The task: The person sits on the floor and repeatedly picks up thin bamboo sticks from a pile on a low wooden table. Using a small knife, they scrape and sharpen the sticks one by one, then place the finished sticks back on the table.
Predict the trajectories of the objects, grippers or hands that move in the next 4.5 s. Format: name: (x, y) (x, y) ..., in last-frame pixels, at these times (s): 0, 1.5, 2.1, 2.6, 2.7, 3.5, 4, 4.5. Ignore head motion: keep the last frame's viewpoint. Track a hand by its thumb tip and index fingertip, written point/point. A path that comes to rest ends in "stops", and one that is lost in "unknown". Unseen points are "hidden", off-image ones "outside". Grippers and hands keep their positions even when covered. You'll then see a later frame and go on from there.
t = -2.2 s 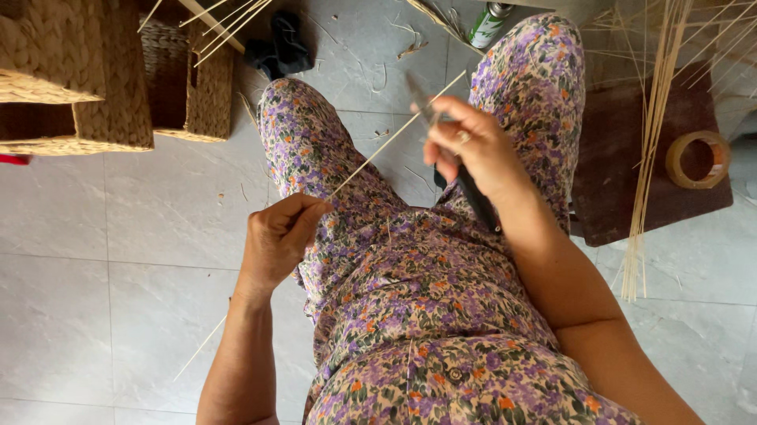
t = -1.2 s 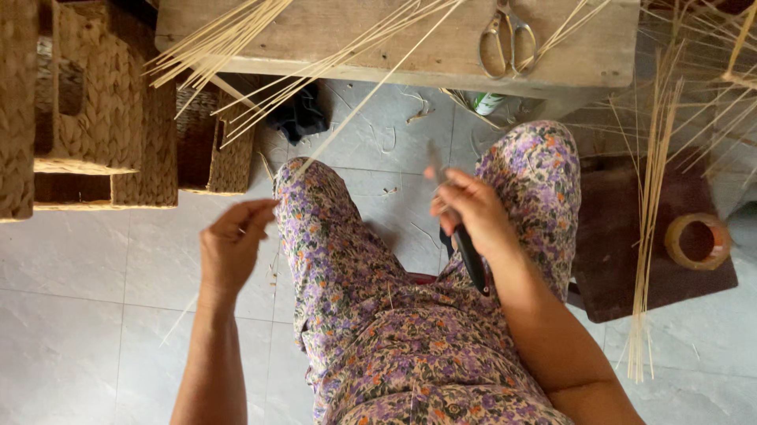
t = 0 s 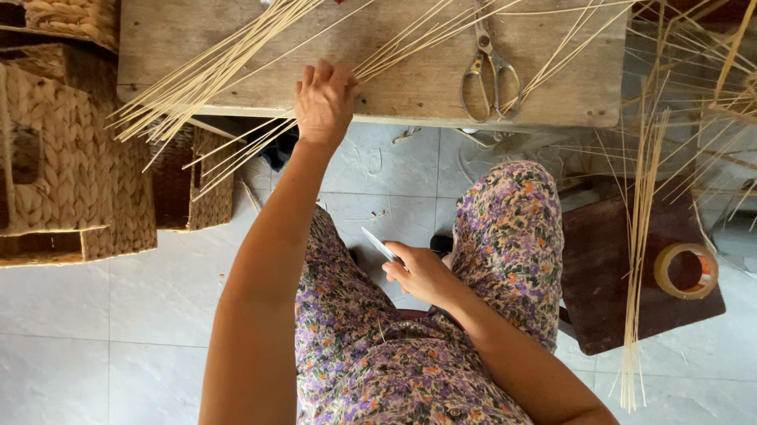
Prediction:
small black-handled knife: (400, 262) (436, 289) (458, 298) (590, 270) (573, 274) (515, 289) (503, 313) (474, 318)
thin bamboo stick: hidden (393, 218) (408, 255) (334, 291) (330, 285) (407, 279) (332, 299) (402, 285)
left hand: (355, 85)/(348, 82) (330, 283)/(334, 274) (334, 322)/(338, 318) (294, 337)/(300, 332) (298, 332)/(305, 326) (295, 350)/(305, 353) (304, 333)/(313, 330) (319, 339)/(326, 336)
right hand: (386, 267)/(381, 251) (418, 271)/(409, 223) (435, 258)/(425, 236) (603, 230)/(614, 198) (574, 243)/(576, 211) (510, 262)/(504, 240) (488, 283)/(482, 241) (457, 285)/(446, 260)

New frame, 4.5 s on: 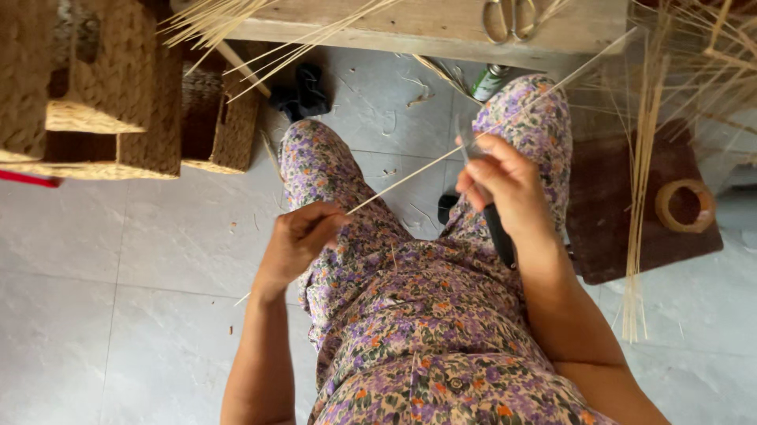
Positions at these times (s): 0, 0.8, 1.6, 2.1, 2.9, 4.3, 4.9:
small black-handled knife: (486, 198) (441, 219) (592, 168) (443, 221) (552, 177) (448, 215) (515, 179)
thin bamboo stick: (420, 171) (429, 157) (314, 188) (418, 173) (294, 162) (419, 178) (379, 212)
left hand: (339, 219)/(346, 219) (354, 211)/(362, 212) (285, 222)/(293, 223) (353, 219)/(358, 224) (278, 182)/(281, 184) (395, 200)/(401, 192) (354, 227)/(360, 232)
right hand: (472, 165)/(462, 144) (431, 202)/(418, 167) (597, 128)/(597, 104) (423, 198)/(408, 171) (559, 139)/(554, 120) (429, 194)/(417, 166) (508, 152)/(498, 131)

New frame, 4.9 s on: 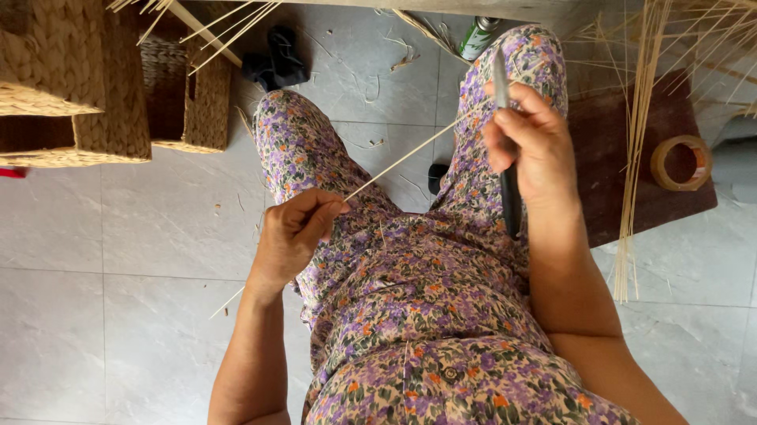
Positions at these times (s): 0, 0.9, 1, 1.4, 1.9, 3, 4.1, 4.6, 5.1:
small black-handled knife: (506, 144) (471, 166) (495, 153) (493, 173) (456, 178) (428, 199) (470, 167) (459, 174) (436, 198)
thin bamboo stick: (364, 187) (356, 190) (353, 192) (346, 182) (362, 193) (388, 171) (368, 197) (368, 190) (371, 187)
left hand: (339, 205)/(346, 209) (336, 204)/(344, 211) (330, 208)/(337, 215) (328, 197)/(340, 203) (344, 202)/(355, 209) (366, 188)/(372, 193) (356, 203)/(366, 198) (359, 196)/(365, 201) (361, 193)/(367, 195)
right hand: (499, 115)/(487, 92) (458, 138)/(441, 119) (488, 121)/(474, 100) (478, 138)/(470, 99) (439, 148)/(423, 131) (410, 179)/(394, 153) (454, 145)/(439, 123) (445, 150)/(428, 136) (424, 172)/(409, 141)

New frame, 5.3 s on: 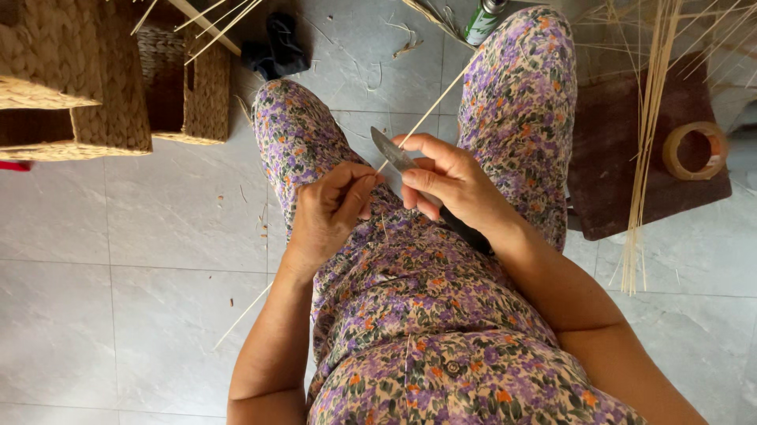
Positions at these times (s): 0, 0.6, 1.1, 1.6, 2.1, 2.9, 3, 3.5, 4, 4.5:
small black-handled knife: (428, 194) (468, 166) (450, 175) (528, 75) (468, 127) (458, 132) (456, 133) (450, 134) (450, 134) (444, 137)
thin bamboo stick: (374, 175) (372, 189) (350, 192) (337, 136) outside outside stops
small bunch of bamboo sticks: (225, 21) (225, 21) (225, 21) (225, 21) (225, 21) (225, 21) (225, 21) outside outside outside
left hand: (369, 180)/(376, 183) (361, 192)/(367, 197) (353, 184)/(360, 187) (299, 178)/(308, 174) outside outside outside outside outside outside
right hand: (411, 172)/(394, 146) (457, 135)/(438, 119) (437, 149)/(422, 113) (532, 30)/outside (456, 87)/(441, 70) (441, 97)/(424, 84) (439, 97)/(422, 84) (431, 98)/(415, 86) (429, 96)/(414, 83) (421, 100)/(408, 88)

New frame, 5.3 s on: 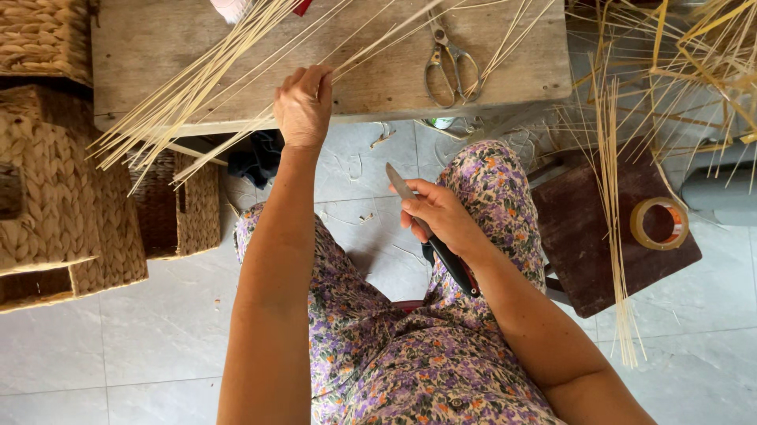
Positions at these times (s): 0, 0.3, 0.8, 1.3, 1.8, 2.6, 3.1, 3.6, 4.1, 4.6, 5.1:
small black-handled knife: (431, 234) (431, 234) (433, 232) (434, 233) (441, 230) (426, 283) (555, 206) (429, 280) (533, 214) (428, 290) (515, 223)
thin bamboo stick: hidden hidden (319, 74) (371, 175) (369, 230) (389, 242) (303, 284) (386, 247) (346, 256) (409, 229) (374, 255)
small bunch of bamboo sticks: (329, 79) (326, 80) (281, 193) stops
left hand: (330, 74)/(328, 74) (327, 73)/(324, 77) (329, 70)/(326, 72) (346, 194)/(342, 194) (305, 289)/(306, 285) (336, 293)/(333, 290) (286, 304)/(285, 303) (340, 295)/(343, 291) (282, 307)/(287, 306) (353, 287)/(356, 285) (305, 311)/(308, 311)
right hand: (404, 203)/(391, 192) (405, 203)/(391, 192) (408, 199)/(395, 191) (416, 212)/(399, 175) (427, 212)/(412, 186) (407, 265)/(388, 234) (556, 168)/(552, 140) (407, 263)/(388, 240) (532, 178)/(525, 153) (406, 275)/(386, 245) (507, 194)/(496, 172)

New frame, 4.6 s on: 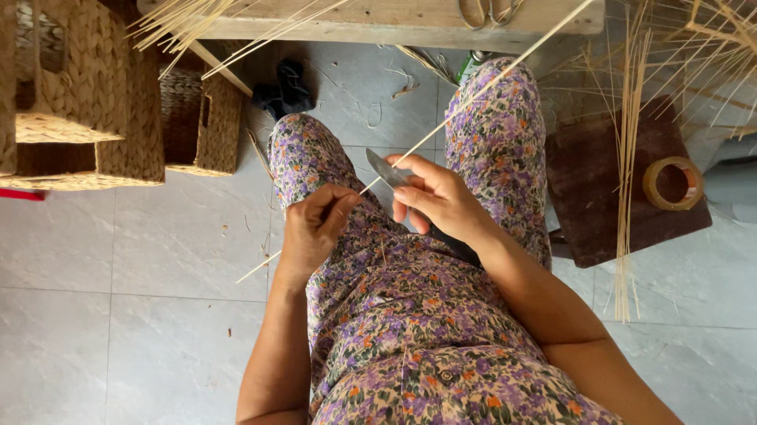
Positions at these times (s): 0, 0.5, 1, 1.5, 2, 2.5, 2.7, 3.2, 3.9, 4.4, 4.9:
small black-handled knife: (421, 210) (516, 156) (462, 205) (489, 173) (500, 172) (534, 142) (593, 122) (494, 165) (462, 187) (441, 206) (535, 157)
thin bamboo stick: (412, 151) (374, 174) (399, 148) (385, 170) (385, 140) (410, 147) (361, 102) (156, 124) (422, 144) (409, 168) (346, 205)
left hand: (350, 200)/(353, 201) (301, 215)/(305, 218) (335, 198)/(342, 199) (307, 214)/(310, 217) (329, 192)/(334, 192) (353, 178)/(356, 177) (319, 165)/(324, 166) (183, 132)/(186, 122) (405, 168)/(414, 163) (379, 195)/(383, 190) (308, 226)/(313, 222)
right hand: (402, 191)/(386, 161) (512, 125)/(504, 101) (448, 169)/(436, 134) (482, 144)/(469, 121) (490, 144)/(479, 115) (534, 105)/(525, 85) (600, 77)/(598, 62) (481, 137)/(462, 122) (444, 159)/(427, 135) (426, 180)/(413, 153) (538, 121)/(535, 92)

